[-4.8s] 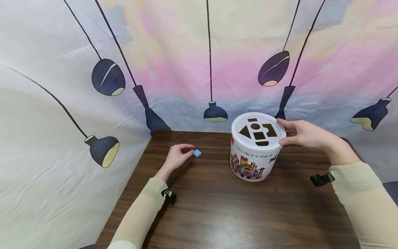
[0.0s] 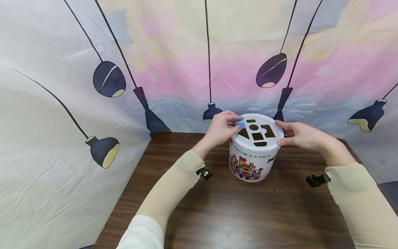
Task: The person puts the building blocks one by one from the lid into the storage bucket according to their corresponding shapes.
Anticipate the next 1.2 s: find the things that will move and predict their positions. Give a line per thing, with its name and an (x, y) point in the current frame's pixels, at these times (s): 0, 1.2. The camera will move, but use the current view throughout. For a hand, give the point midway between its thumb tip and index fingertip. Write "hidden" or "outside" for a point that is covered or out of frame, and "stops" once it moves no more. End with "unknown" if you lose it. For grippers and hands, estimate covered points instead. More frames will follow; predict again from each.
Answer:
small blue block: (240, 123) (251, 118)
left hand: (237, 122) (248, 116)

